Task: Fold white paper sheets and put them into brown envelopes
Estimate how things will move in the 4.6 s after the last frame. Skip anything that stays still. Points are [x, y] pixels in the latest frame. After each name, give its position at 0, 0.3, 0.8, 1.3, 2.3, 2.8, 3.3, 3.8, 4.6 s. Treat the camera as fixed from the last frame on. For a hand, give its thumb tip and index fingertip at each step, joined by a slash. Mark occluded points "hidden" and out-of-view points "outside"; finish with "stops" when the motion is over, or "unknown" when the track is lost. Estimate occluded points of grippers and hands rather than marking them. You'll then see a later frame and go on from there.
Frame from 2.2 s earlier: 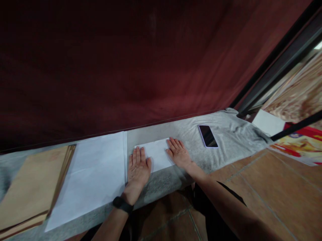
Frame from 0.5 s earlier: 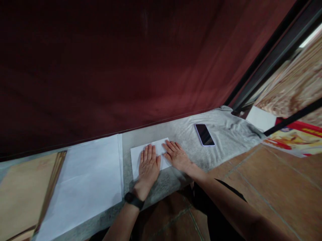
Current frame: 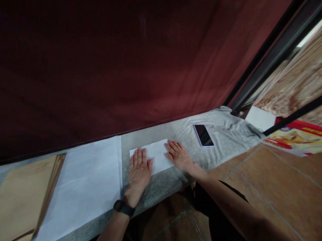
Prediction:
left hand: [151, 161]/[144, 150] [149, 161]/[141, 152] [153, 164]/[150, 152] [150, 164]/[149, 153] [152, 165]/[143, 154] [151, 165]/[142, 155] [151, 166]/[142, 155] [155, 164]/[150, 153] [152, 166]/[143, 155]
right hand: [167, 155]/[166, 145] [169, 153]/[168, 143] [155, 160]/[153, 149] [152, 158]/[151, 149] [161, 154]/[161, 145] [167, 152]/[167, 142] [155, 162]/[153, 152] [157, 161]/[153, 152] [169, 151]/[169, 143]

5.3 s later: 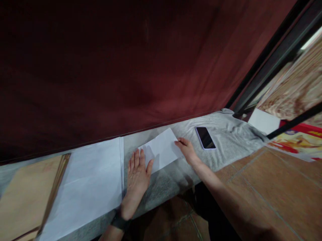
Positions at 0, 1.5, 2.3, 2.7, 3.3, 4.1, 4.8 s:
folded white paper sheet: [160, 151] [160, 159] stops
right hand: [175, 141]/[174, 145] [175, 153]/[174, 148] [159, 163]/[157, 153] [160, 163]/[156, 153] [165, 160]/[164, 149] [171, 157]/[172, 146] [164, 164]/[161, 154]

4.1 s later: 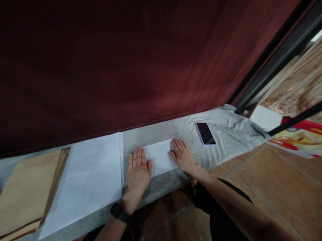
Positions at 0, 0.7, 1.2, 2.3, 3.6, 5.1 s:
folded white paper sheet: [158, 158] [159, 157] [159, 158] [160, 157] [160, 157] [159, 151]
left hand: [151, 161]/[143, 150] [159, 165]/[156, 153] [153, 164]/[147, 153] [153, 165]/[146, 153] [159, 175]/[154, 161] [155, 173]/[161, 159]
right hand: [171, 152]/[171, 142] [163, 159]/[161, 150] [167, 157]/[165, 146] [176, 151]/[176, 141] [181, 157]/[180, 147] [167, 166]/[166, 167]

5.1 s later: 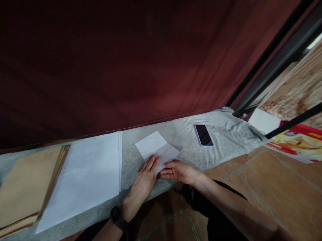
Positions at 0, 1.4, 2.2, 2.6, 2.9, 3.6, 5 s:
left hand: [152, 172]/[159, 159] [147, 156]/[146, 159] [150, 167]/[151, 170] [149, 157]/[147, 163] [149, 157]/[147, 163] [148, 155]/[146, 158] [160, 155]/[157, 147]
right hand: [165, 165]/[164, 166] [170, 150]/[172, 154] unknown

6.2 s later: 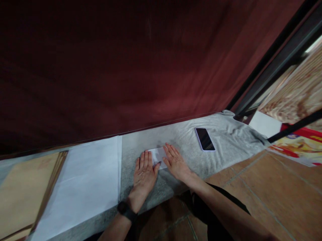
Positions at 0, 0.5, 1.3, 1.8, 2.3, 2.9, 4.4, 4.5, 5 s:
left hand: [156, 165]/[150, 153] [154, 166]/[150, 154] [155, 166]/[151, 153] [159, 166]/[157, 154] [155, 167]/[153, 155] [151, 167]/[148, 155] [147, 156]/[149, 155] [146, 154]/[147, 153] [146, 158]/[140, 148]
right hand: [165, 159]/[164, 148] [159, 166]/[158, 155] [166, 163]/[168, 150] [168, 161]/[168, 150] [159, 163]/[157, 153] [165, 161]/[165, 150] [179, 141]/[170, 142] [174, 144]/[169, 146] [168, 154]/[168, 158]

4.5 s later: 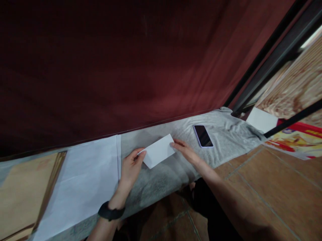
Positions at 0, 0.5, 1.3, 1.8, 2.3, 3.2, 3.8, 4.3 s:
folded white paper sheet: [159, 151] [156, 156] stops
left hand: [145, 152]/[146, 151] [145, 156]/[139, 146] [143, 160]/[147, 151] [145, 165]/[152, 156] [148, 166]/[154, 155] [149, 166]/[143, 154] [148, 166]/[146, 153] [152, 166]/[149, 154]
right hand: [173, 142]/[167, 144] [167, 152]/[167, 155] [169, 155]/[169, 155] [169, 155]/[169, 154] [158, 162]/[155, 152] [165, 160]/[164, 149] [162, 160]/[159, 149] [155, 163]/[153, 153]

